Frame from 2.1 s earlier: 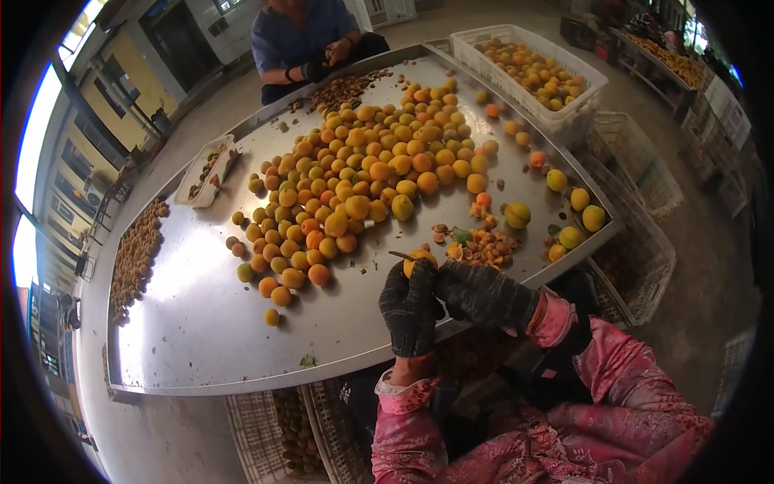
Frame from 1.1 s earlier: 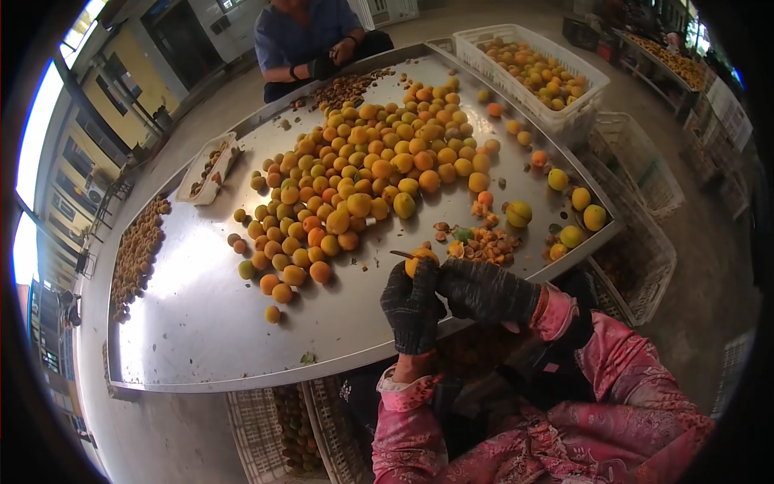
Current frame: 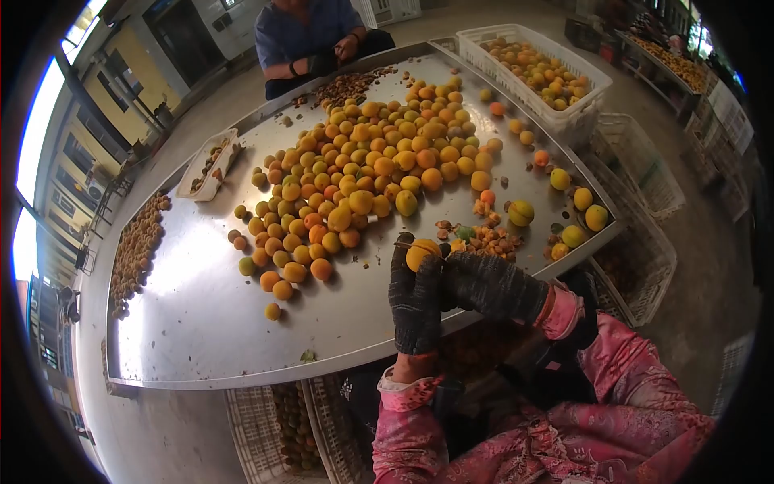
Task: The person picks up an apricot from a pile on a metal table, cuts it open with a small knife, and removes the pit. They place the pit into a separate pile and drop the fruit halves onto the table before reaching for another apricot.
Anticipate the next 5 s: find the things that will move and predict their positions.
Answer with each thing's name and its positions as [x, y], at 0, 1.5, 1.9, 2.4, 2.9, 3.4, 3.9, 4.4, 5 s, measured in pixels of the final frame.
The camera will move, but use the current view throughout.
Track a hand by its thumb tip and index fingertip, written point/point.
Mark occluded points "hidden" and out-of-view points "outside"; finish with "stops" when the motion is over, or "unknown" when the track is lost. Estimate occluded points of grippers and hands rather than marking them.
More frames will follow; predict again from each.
small curved knife: [435, 255] [452, 249] [448, 253] [465, 245] [453, 262] [441, 269] [440, 271] stops
yellow-orange apricot: [423, 255] [444, 280] [451, 277] [458, 273] [408, 260] [413, 259] [415, 262] [427, 265] [422, 266]
left hand: [425, 255]/[426, 245] [439, 282]/[454, 284] [455, 278]/[449, 269] [456, 294]/[449, 260] [384, 265]/[417, 250] [397, 268]/[425, 252] [402, 268]/[425, 257] [419, 265]/[431, 266] [423, 265]/[428, 261]
right hand: [457, 288]/[438, 273] [456, 298]/[444, 255] [448, 301]/[442, 251] [460, 290]/[451, 255] [469, 297]/[457, 275] [454, 298]/[442, 280] [453, 302]/[437, 281] [449, 298]/[442, 270] [452, 304]/[431, 284]

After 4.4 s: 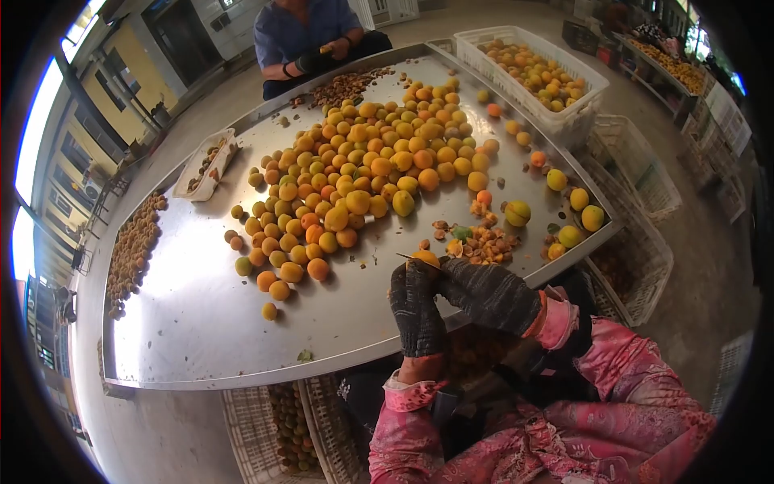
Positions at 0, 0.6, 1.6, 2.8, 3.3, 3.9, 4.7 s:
small curved knife: [437, 270] [432, 267] [462, 272] [499, 253] [518, 251] [482, 262] [530, 201]
yellow-orange apricot: [424, 264] [419, 265] [399, 263] [447, 276] [489, 272] [440, 266] [451, 277]
left hand: [416, 264]/[428, 265] [420, 264]/[425, 260] [383, 260]/[408, 260] [414, 267]/[437, 263] [491, 315]/[490, 302] [436, 274]/[433, 256] [432, 273]/[445, 261]
right hand: [447, 297]/[439, 268] [449, 303]/[428, 283] [464, 298]/[457, 285] [461, 289]/[468, 257] [506, 276]/[487, 255] [460, 282]/[451, 253] [500, 202]/[488, 186]

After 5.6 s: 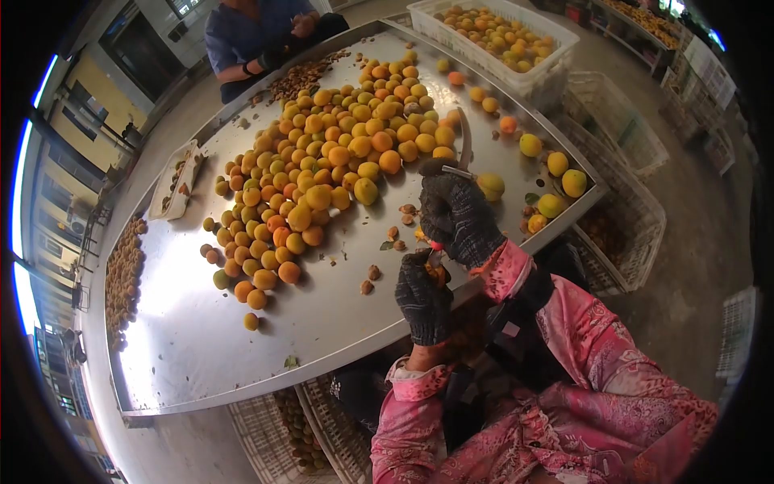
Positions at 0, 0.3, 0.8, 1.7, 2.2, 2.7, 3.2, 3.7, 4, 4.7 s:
small curved knife: [463, 166] [450, 191] [469, 185] [438, 212] [448, 237] [443, 209] [430, 204] [406, 249] [414, 248] [443, 218]
yellow-orange apricot: [437, 273] [434, 273] [410, 267] [410, 269] [402, 271] [408, 271] [395, 270] hidden hidden hidden
left hand: [439, 268]/[423, 254] [441, 267]/[420, 253] [374, 252]/[407, 244] [385, 247]/[405, 234] [370, 253]/[399, 241] [376, 249]/[401, 246] [358, 258]/[394, 252] [378, 251]/[395, 245] [406, 254]/[416, 246] [438, 282]/[432, 279]
right hand: [439, 186]/[432, 175] [412, 214]/[405, 200] [432, 196]/[428, 187] [394, 229]/[390, 211] [398, 251]/[392, 236] [401, 224]/[398, 211] [406, 225]/[401, 209] [415, 281]/[405, 249] [425, 286]/[415, 248] [428, 250]/[432, 224]

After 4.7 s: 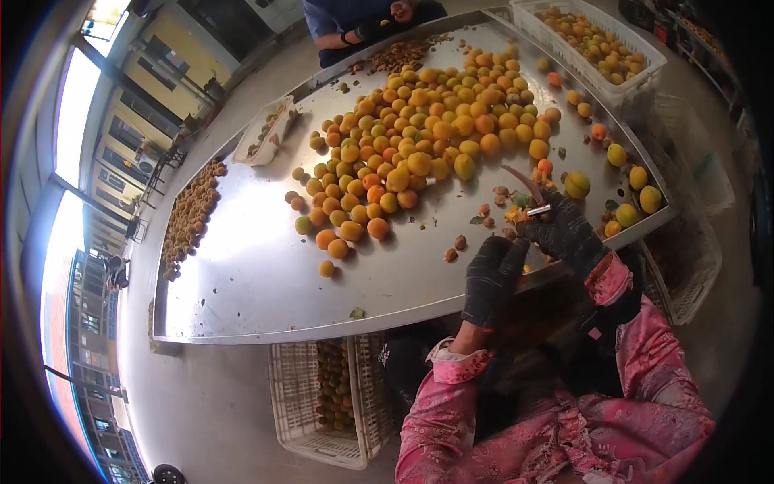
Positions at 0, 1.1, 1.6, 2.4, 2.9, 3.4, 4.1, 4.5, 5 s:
small curved knife: [537, 202] [517, 205] [590, 182] [584, 190] [527, 216] [512, 212] [514, 202] [506, 199] [507, 203]
reddish-orange apricot: [377, 227] [488, 192] [567, 173] [541, 166] [495, 200] [494, 210] [502, 204] [497, 199] [495, 201]
left hand: [525, 257]/[518, 255] [443, 215]/[419, 204] [516, 192]/[499, 176] [549, 171]/[533, 148] [497, 205]/[493, 189] [502, 216]/[484, 198] [500, 205]/[503, 195] [489, 205]/[499, 199] [483, 200]/[495, 194]
right hand: [519, 228]/[526, 206] [529, 225]/[522, 204] [593, 194]/[585, 190] [583, 226]/[578, 202] [542, 253]/[533, 228] [532, 258]/[520, 231] [534, 243]/[524, 216] [521, 246]/[511, 217] [521, 241]/[509, 212]

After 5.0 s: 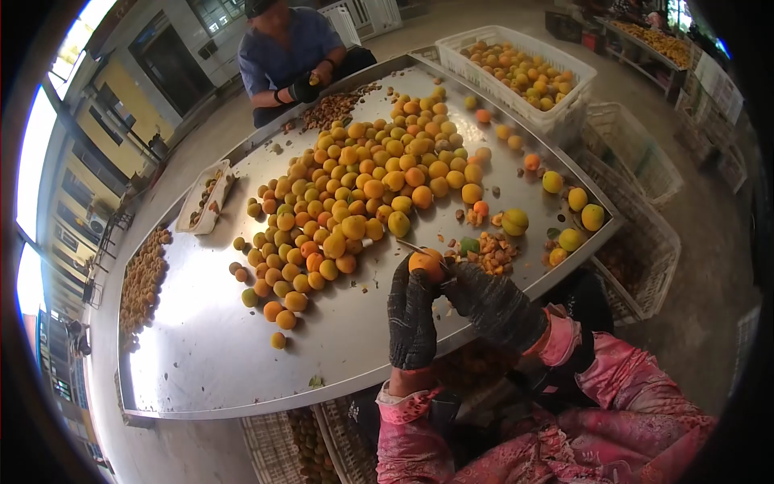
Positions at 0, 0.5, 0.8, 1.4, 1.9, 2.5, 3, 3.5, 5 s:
small curved knife: [440, 264] [440, 263] [431, 267] [430, 269] [440, 284] [441, 274] [429, 266] [429, 265] [469, 258]
reddish-orange apricot: [427, 266] [425, 267] [412, 266] [419, 276] [411, 273] [421, 269] [422, 265] [420, 268] [447, 286]
left hand: [414, 270]/[427, 258] [417, 272]/[418, 253] [411, 272]/[417, 255] [422, 283]/[418, 262] [408, 278]/[411, 260] [419, 273]/[421, 259] [410, 268]/[430, 262] [423, 268]/[424, 263] [410, 275]/[436, 267]
right hand: [460, 298]/[444, 273] [460, 309]/[443, 276] [456, 324]/[434, 290] [466, 319]/[441, 297] [457, 313]/[436, 293] [466, 304]/[444, 287] [450, 302]/[440, 270] [465, 307]/[439, 289] [454, 304]/[457, 263]

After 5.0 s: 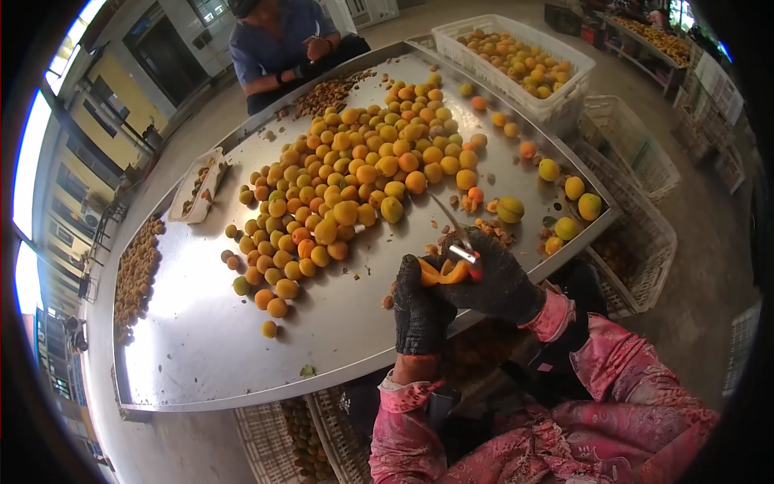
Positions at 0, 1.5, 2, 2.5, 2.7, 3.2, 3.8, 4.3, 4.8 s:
small curved knife: [463, 243] [531, 272] [490, 247] [504, 172] [510, 166] [499, 189] [482, 179] [490, 177] [460, 234]
reddish-orange apricot: [440, 272] [494, 299] [450, 265] [434, 260] [442, 262] [450, 270] [465, 275] [442, 268] [433, 269]
left hand: [402, 261]/[429, 253] [484, 311]/[466, 286] [441, 274]/[438, 249] [423, 252]/[435, 245] [448, 262]/[436, 249] [454, 266]/[444, 255] [476, 273]/[462, 255] [437, 256]/[443, 252] [411, 262]/[436, 256]
right hand: [448, 290]/[450, 248] [515, 306]/[503, 281] [477, 277]/[464, 263] [480, 195]/[465, 184] [479, 184]/[467, 174] [460, 210]/[455, 195] [464, 208]/[448, 200] [470, 201]/[457, 193] [460, 257]/[451, 236]

